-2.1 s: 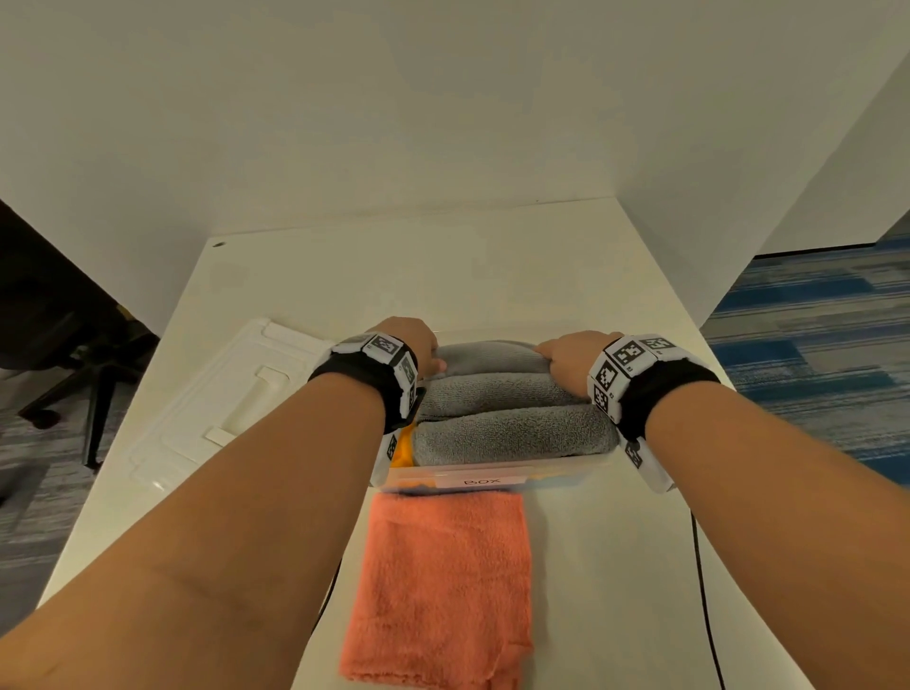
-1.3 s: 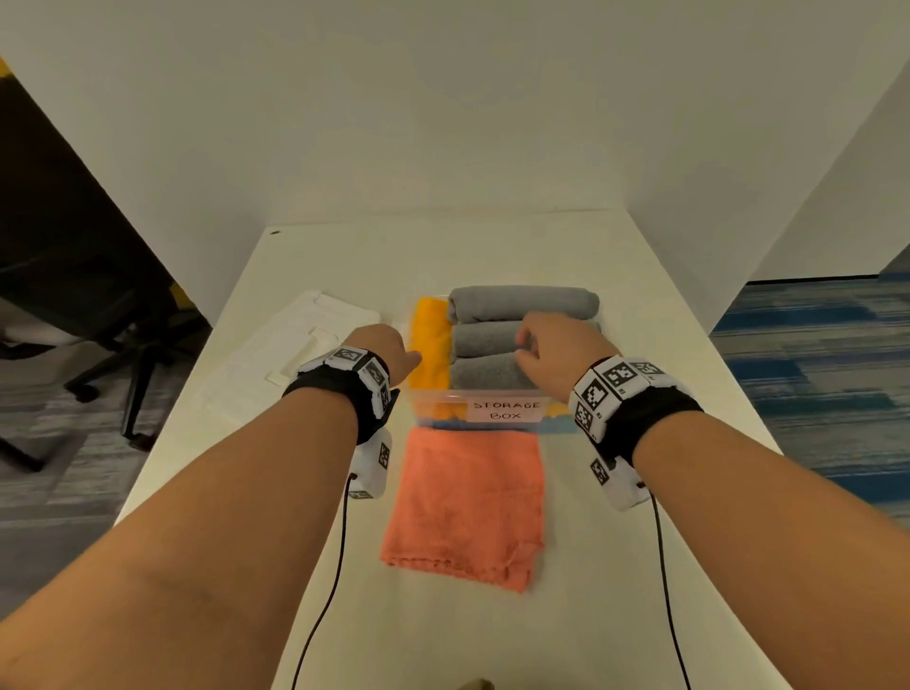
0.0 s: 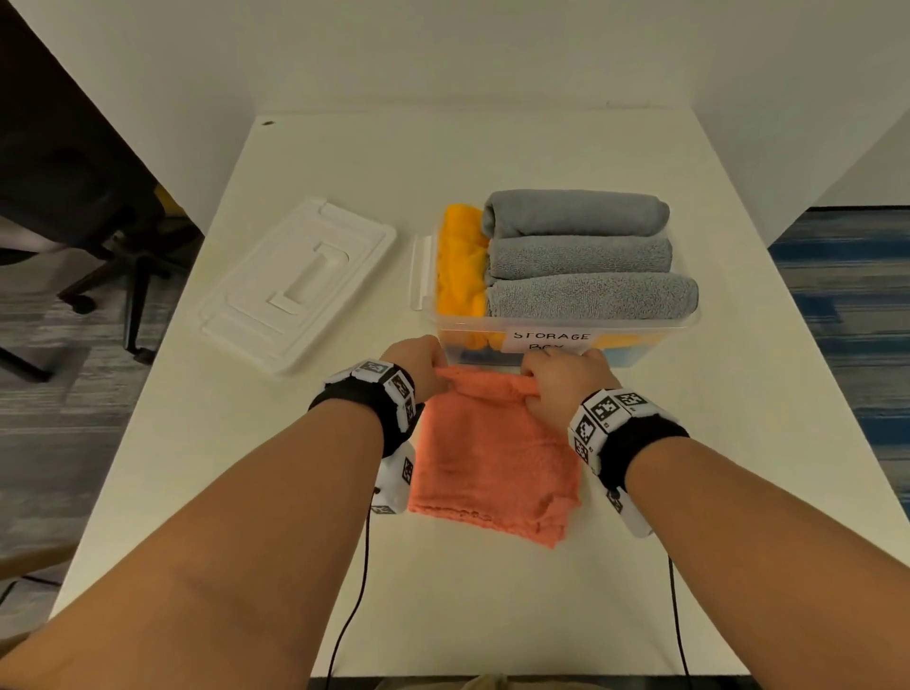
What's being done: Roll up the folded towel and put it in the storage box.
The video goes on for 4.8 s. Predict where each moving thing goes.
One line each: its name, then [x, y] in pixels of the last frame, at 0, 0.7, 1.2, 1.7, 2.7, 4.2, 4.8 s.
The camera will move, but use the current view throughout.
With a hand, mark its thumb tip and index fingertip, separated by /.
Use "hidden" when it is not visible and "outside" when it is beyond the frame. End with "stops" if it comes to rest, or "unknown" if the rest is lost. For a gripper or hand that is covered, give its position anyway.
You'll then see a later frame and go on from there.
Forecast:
orange towel: [492, 452] [496, 449] [509, 448] [517, 466] [507, 470] [516, 478] [506, 477]
left hand: [440, 379]/[434, 365] [447, 463]/[417, 462] [441, 502]/[429, 451] [435, 516]/[429, 455] [454, 519]/[438, 501] [462, 436]/[449, 418] [470, 407]/[431, 420]
right hand: [526, 385]/[525, 371] [536, 445]/[570, 450] [552, 458]/[585, 467] [550, 512]/[587, 518] [521, 508]/[532, 407] [561, 433]/[581, 445] [564, 414]/[589, 422]

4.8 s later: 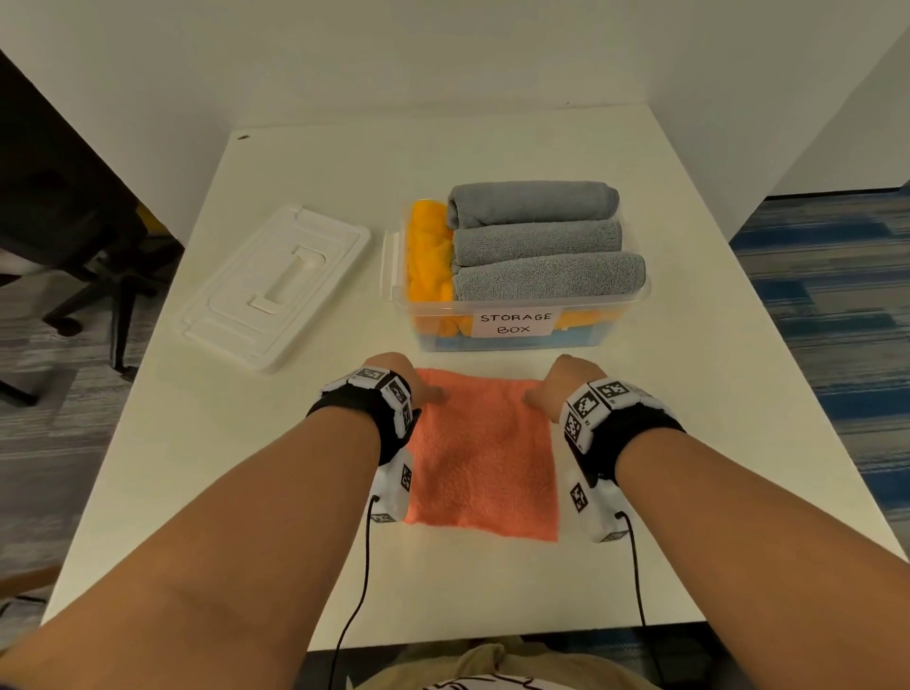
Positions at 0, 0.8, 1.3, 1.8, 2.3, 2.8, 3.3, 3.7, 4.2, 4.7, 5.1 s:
orange towel: [482, 454] [482, 450] [480, 450] [488, 449] [487, 455] [471, 465] [470, 452] [468, 454] [462, 448] stops
left hand: [446, 391]/[409, 405] [416, 381]/[402, 404] [437, 387]/[430, 356] [415, 386]/[421, 397] [450, 409]/[443, 389] [437, 416]/[439, 402] [449, 426]/[436, 407] [433, 412]/[431, 402] [454, 439]/[446, 406] [447, 449]/[442, 420] [460, 467]/[443, 430]
right hand: [534, 391]/[557, 397] [536, 389]/[555, 376] [516, 397]/[513, 363] [530, 388]/[523, 394] [531, 396]/[519, 400] [493, 423]/[498, 397] [506, 400]/[491, 393] [477, 426]/[491, 404] [486, 416]/[477, 395] [483, 434]/[478, 405] [490, 428]/[477, 405]

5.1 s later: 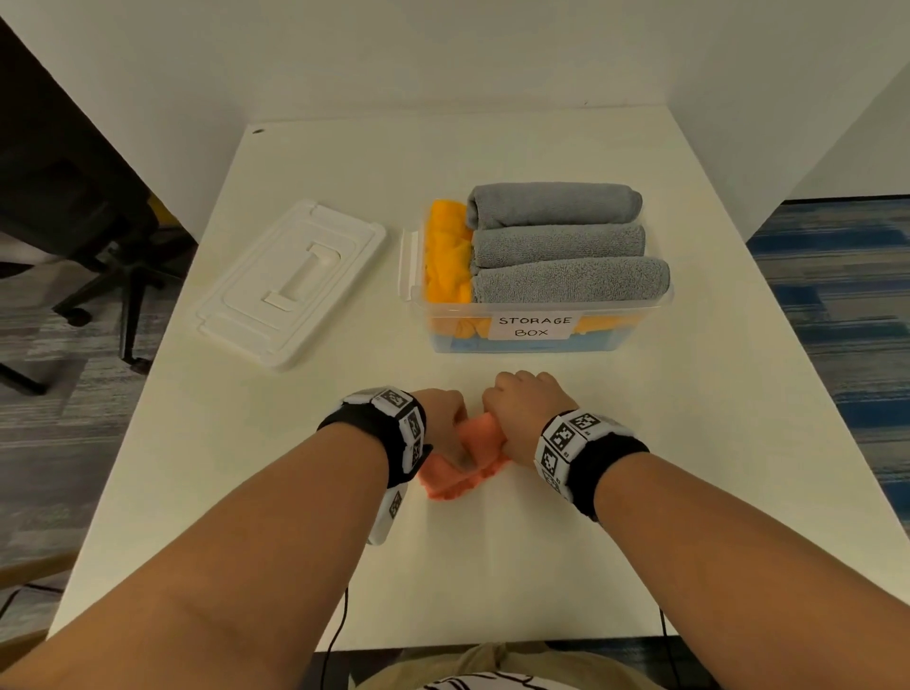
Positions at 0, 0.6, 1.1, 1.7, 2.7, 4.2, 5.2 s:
orange towel: [475, 451] [450, 379] [429, 247] [436, 210] [444, 224] [450, 324] [445, 321]
clear plastic storage box: [535, 285] [535, 285] [535, 285] [535, 285] [535, 285] [546, 318] [548, 309]
left hand: [475, 470]/[457, 432] [435, 397]/[442, 362] [410, 252]/[403, 221] [435, 156]/[413, 179] [445, 143]/[417, 179] [449, 253]/[418, 259] [453, 255]/[413, 262]
right hand: [506, 432]/[492, 408] [481, 398]/[484, 359] [473, 293]/[479, 279] [466, 276]/[476, 249] [466, 293]/[476, 281] [475, 363]/[485, 343] [484, 364]/[492, 351]

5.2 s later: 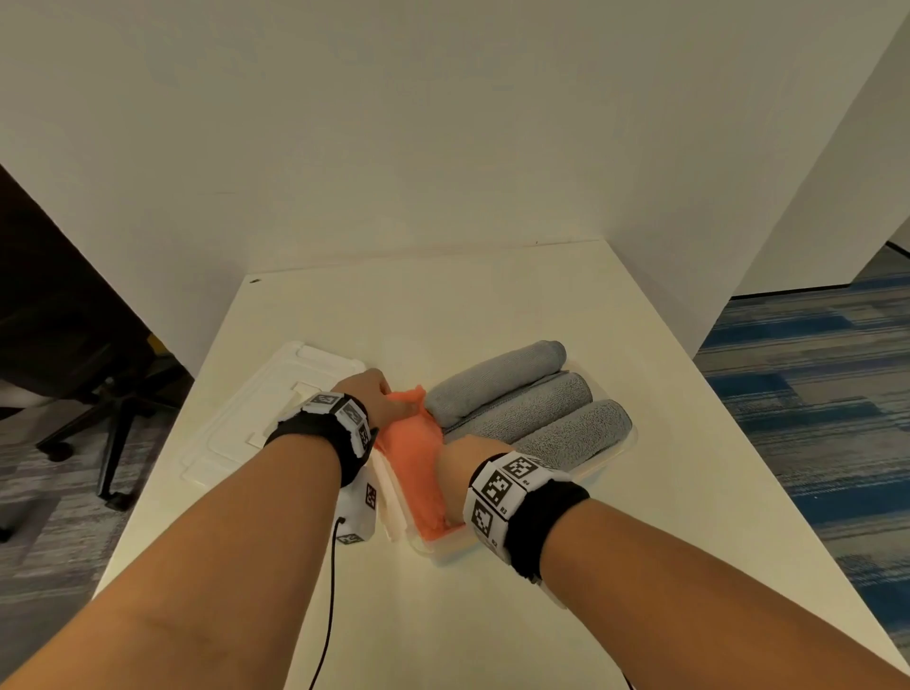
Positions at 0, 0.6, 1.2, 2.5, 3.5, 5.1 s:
left hand: [421, 395]/[386, 402] [422, 413]/[392, 405] [434, 398]/[404, 405] [398, 445]/[392, 417] [416, 402]/[406, 402] [385, 423]/[397, 422]
right hand: [452, 504]/[457, 493] [452, 495]/[459, 479] [438, 471]/[435, 448] [417, 497]/[435, 452] [416, 505]/[434, 461] [436, 528]/[442, 524]

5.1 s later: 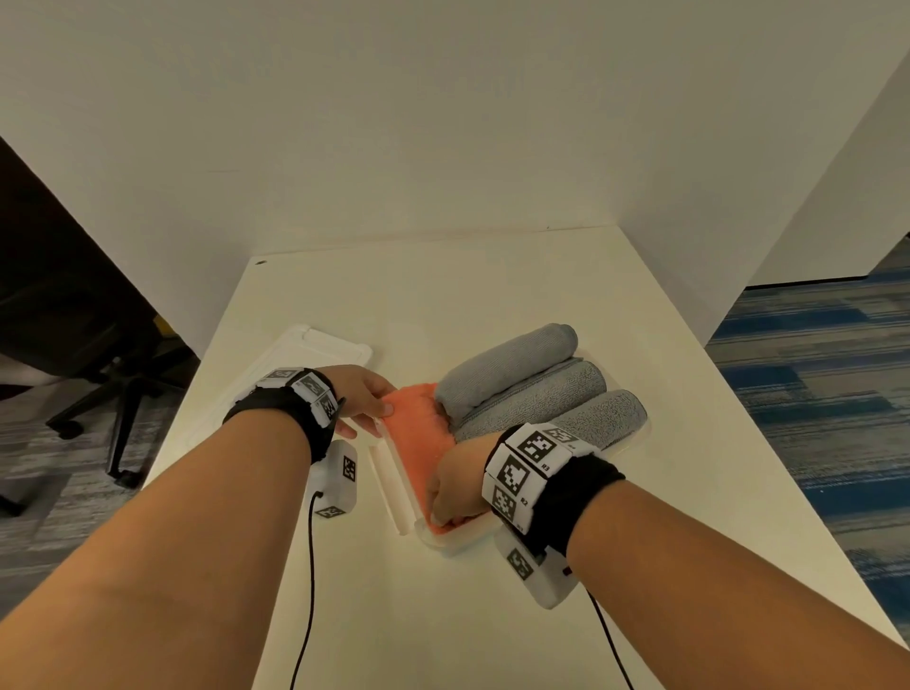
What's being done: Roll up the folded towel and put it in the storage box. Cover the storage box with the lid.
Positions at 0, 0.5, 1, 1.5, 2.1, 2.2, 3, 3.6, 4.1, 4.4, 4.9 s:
orange towel: [422, 445] [425, 448] [426, 449] [431, 454] [444, 467] stops
translucent white lid with handle: [291, 366] [291, 366] [291, 366] [291, 366] [291, 366] [291, 366] [291, 366] [257, 387] [253, 374] [265, 340] [489, 435]
left hand: [392, 409]/[403, 409] [395, 419]/[389, 409] [387, 412]/[384, 403] [437, 392]/[416, 380] [455, 387]/[472, 365] [462, 396]/[475, 374] [323, 405]/[322, 400] [330, 458]/[299, 434] [347, 442]/[307, 431] [377, 388]/[336, 373] [506, 469]/[475, 423]

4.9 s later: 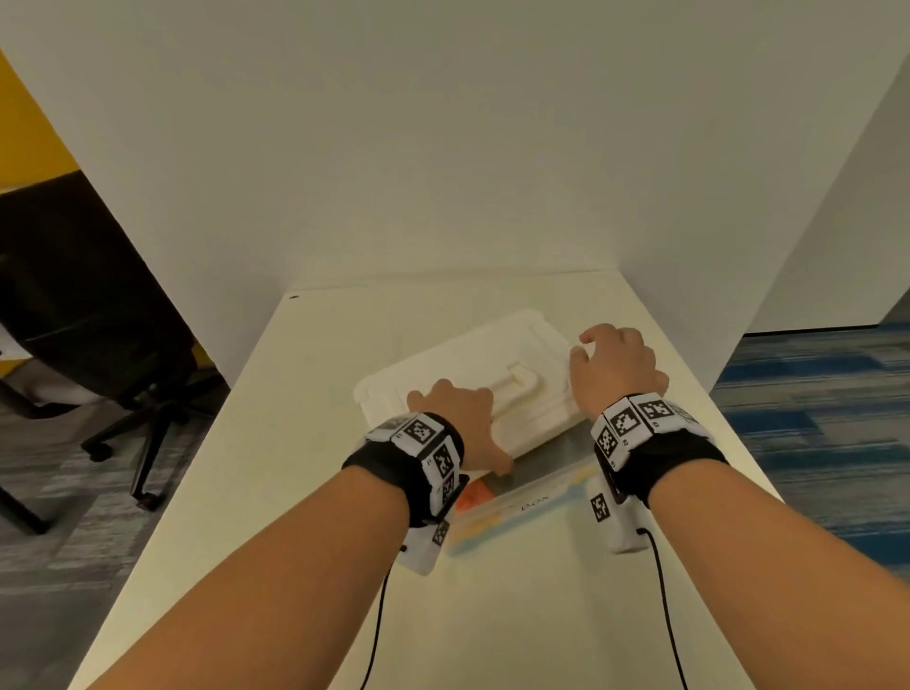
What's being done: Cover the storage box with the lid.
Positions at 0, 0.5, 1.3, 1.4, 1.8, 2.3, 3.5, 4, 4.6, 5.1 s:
translucent white lid with handle: [481, 390] [500, 424] stops
left hand: [505, 461]/[478, 422] [510, 442]/[497, 402] [459, 417]/[426, 386] [458, 417]/[426, 386] [457, 413]/[431, 383] [442, 407]/[429, 382] [423, 411]/[401, 401] [430, 412]/[415, 407] [418, 405]/[398, 392] [418, 410]/[401, 399]
right hand: [583, 343]/[585, 333] [592, 398]/[598, 386] [589, 379]/[600, 408] [588, 382]/[602, 402] [598, 393]/[609, 394] [610, 390]/[617, 392] [577, 381]/[587, 373] [600, 380]/[608, 417] [602, 382]/[610, 394] [602, 387]/[611, 399]

